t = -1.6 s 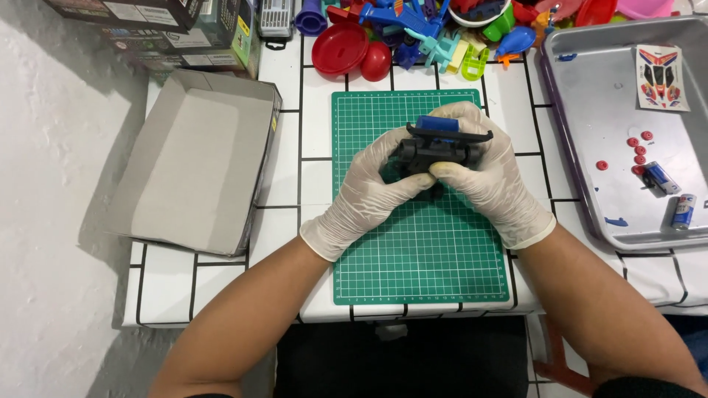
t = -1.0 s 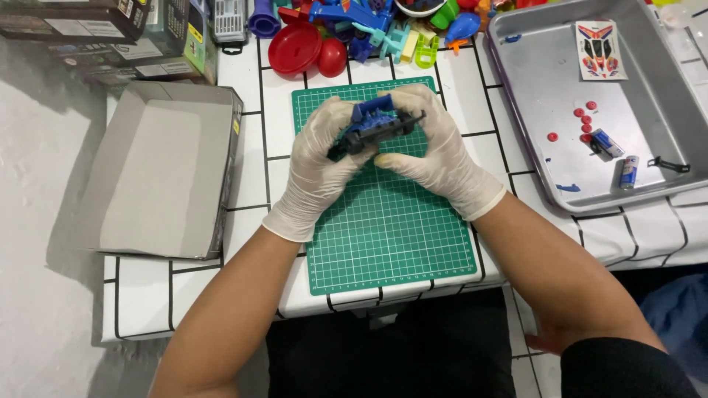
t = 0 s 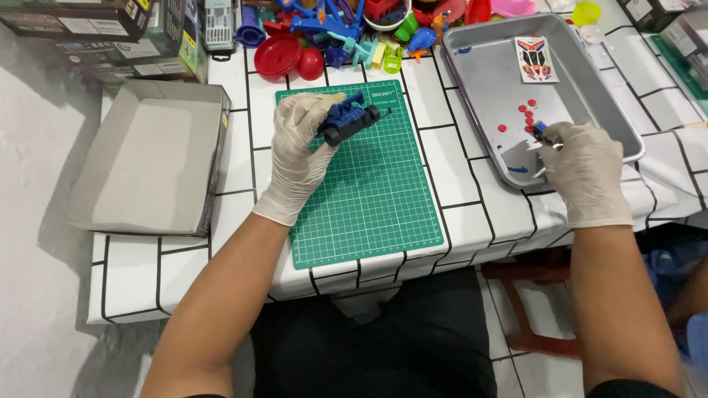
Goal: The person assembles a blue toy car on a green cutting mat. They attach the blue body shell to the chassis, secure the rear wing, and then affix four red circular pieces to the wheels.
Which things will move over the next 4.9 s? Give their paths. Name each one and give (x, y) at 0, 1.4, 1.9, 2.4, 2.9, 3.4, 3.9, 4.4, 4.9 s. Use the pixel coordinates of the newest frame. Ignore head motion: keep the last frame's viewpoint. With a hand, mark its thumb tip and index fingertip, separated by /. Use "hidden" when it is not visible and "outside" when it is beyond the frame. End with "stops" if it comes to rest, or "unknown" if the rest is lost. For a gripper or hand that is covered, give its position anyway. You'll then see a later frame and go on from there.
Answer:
blue toy car: (350, 119) (336, 158) (327, 106) (339, 111) (349, 121) (355, 128) (354, 127) (358, 134) (363, 139)
small black plastic clip: (539, 135) (359, 81) (362, 121) (363, 124) (370, 130) (379, 127) hidden hidden hidden
left hand: (342, 119)/(339, 100) (343, 171)/(334, 159) (338, 116)/(315, 98) (346, 120)/(330, 91) (355, 136)/(340, 95) (358, 139)/(346, 99) (359, 138)/(347, 101) (365, 148)/(354, 104) (366, 153)/(360, 111)
right hand: (545, 147)/(545, 134) (361, 83)/(362, 79) (368, 124)/(368, 119) (367, 126)/(369, 121) (364, 132)/(372, 133) (375, 127)/(384, 130) (371, 130)/(371, 120) (378, 146)/(374, 136) (383, 154)/(379, 141)

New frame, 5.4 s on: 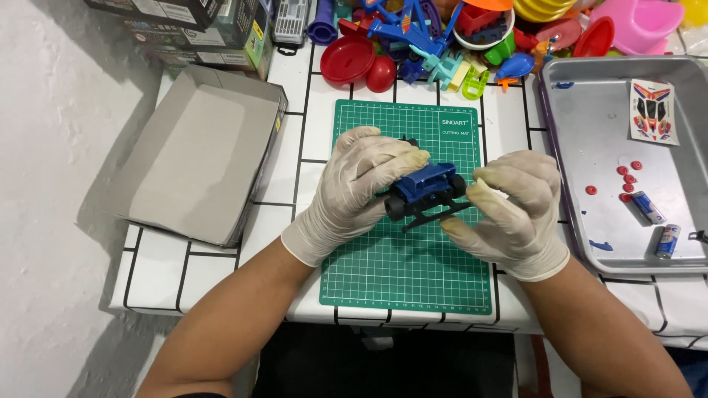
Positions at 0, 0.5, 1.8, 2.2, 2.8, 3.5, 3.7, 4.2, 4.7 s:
blue toy car: (424, 188) (423, 186) (421, 181) (429, 171) (419, 160) (400, 166) (397, 170) (392, 166) (396, 171)
left hand: (425, 196)/(424, 156) (424, 200)/(430, 157) (422, 186)/(428, 158) (432, 174)/(451, 170) (412, 159)/(402, 111) (425, 163)/(420, 136) (425, 164)/(417, 141) (418, 158)/(410, 135) (408, 156)/(405, 140)
right hand: (447, 219)/(467, 193) (442, 234)/(438, 195) (508, 188)/(488, 124) (440, 167)/(418, 128) (411, 176)/(424, 118) (460, 135)/(442, 146) (459, 133)/(454, 166) (440, 146)/(439, 164) (438, 147)/(433, 147)

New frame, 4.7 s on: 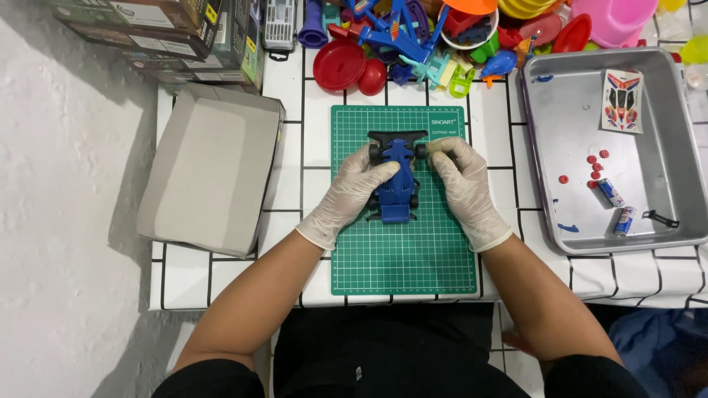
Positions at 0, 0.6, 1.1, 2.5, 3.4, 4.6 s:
blue toy car: (396, 178) (399, 183) (398, 182) (402, 186) (402, 192) (399, 191)
red circular piece: (593, 184) (593, 184) (593, 184) (592, 182) (494, 156) (433, 154)
left hand: (406, 165)/(403, 149) (412, 171)/(407, 154) (407, 176)/(400, 155) (404, 173)/(404, 152) (407, 173)/(410, 155) (417, 174)/(415, 159)
right hand: (432, 150)/(427, 151) (421, 166)/(423, 143) (433, 163)/(427, 156) (613, 195)/(602, 184) (488, 165)/(495, 145) (431, 158)/(432, 143)

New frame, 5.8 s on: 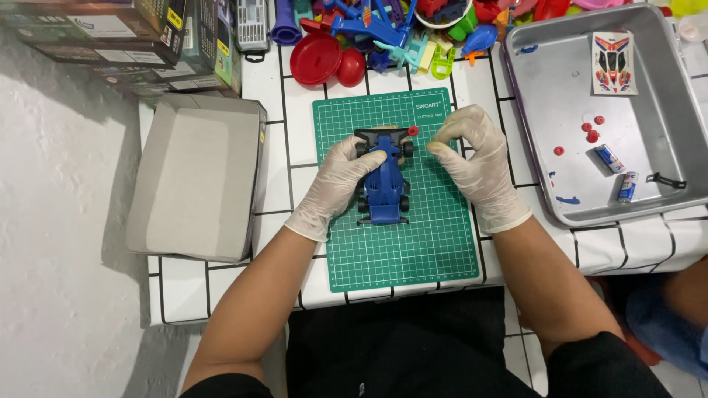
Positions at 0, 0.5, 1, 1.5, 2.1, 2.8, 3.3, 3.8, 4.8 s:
blue toy car: (384, 178) (384, 181) (387, 179) (388, 180) (386, 190) stops
red circular piece: (413, 130) (417, 136) (418, 134) (420, 135) (431, 157) (434, 165) (429, 168) hidden hidden
red circular piece: (586, 127) (586, 127) hidden hidden (454, 117) (391, 137) stops
left hand: (395, 155)/(393, 141) (400, 163)/(393, 136) (388, 151)/(388, 135) (383, 151)/(385, 142) (391, 162)/(388, 145) (403, 166)/(401, 144) (404, 169)/(401, 149) (401, 168)/(398, 147) (402, 163)/(397, 144)
right hand: (424, 144)/(434, 142) (421, 135)/(431, 135) (568, 118)/(564, 107) (591, 127)/(588, 127) (454, 130)/(451, 111) (388, 143)/(381, 127) (388, 141)/(379, 127) (393, 146)/(383, 131) (388, 138)/(379, 130)

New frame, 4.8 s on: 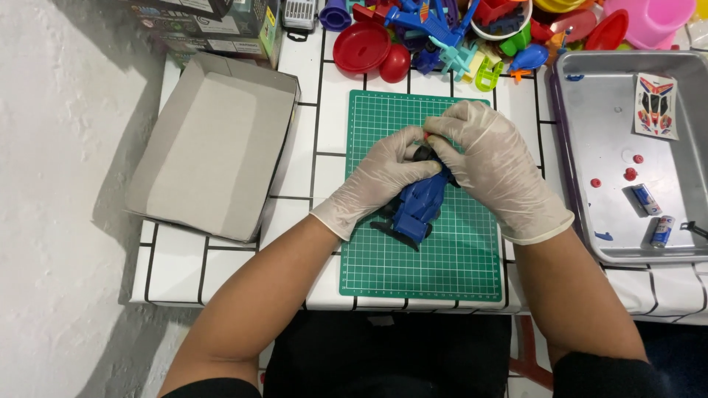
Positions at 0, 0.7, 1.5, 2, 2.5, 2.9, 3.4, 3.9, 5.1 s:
left hand: (441, 167)/(438, 147) (443, 170)/(440, 145) (444, 170)/(441, 146) (441, 169)/(437, 149) (445, 171)/(440, 148) (442, 172)/(440, 148) (443, 174)/(440, 150) (447, 171)/(442, 146) (417, 136)/(424, 144)
right hand: (432, 137)/(424, 127) (445, 142)/(431, 124) (437, 145)/(427, 129) (435, 140)/(425, 129) (439, 143)/(429, 128) (434, 146)/(428, 132) (439, 141)/(426, 130) (443, 138)/(440, 116) (465, 117)/(468, 103)

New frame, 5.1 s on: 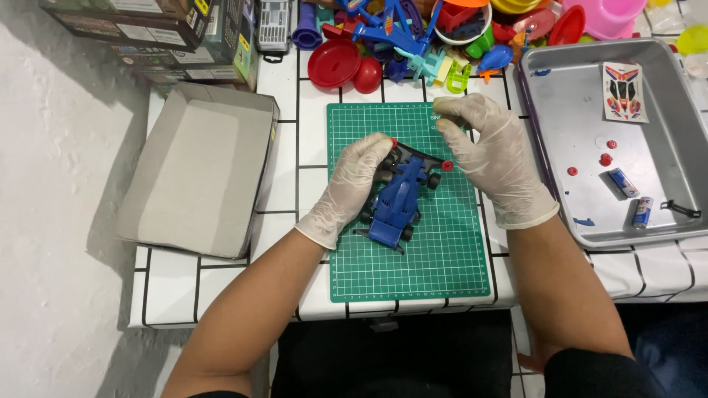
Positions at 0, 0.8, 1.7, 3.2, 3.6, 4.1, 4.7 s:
red circular piece: (447, 166) (444, 168) (449, 167) (444, 163) (439, 155) (442, 149) (435, 151)
tiny metal screw: hidden hidden hidden hidden (463, 95) (463, 96) (459, 108)
left hand: (392, 142)/(400, 149) (385, 142)/(391, 160) (413, 179)/(406, 159) (408, 173)/(401, 157) (414, 174)/(399, 151) stops
right hand: (432, 121)/(434, 107) (455, 106)/(453, 110) (628, 171)/(618, 162) (552, 156)/(558, 155) (470, 101)/(470, 92) (458, 106)/(456, 93) (457, 114)/(462, 106)

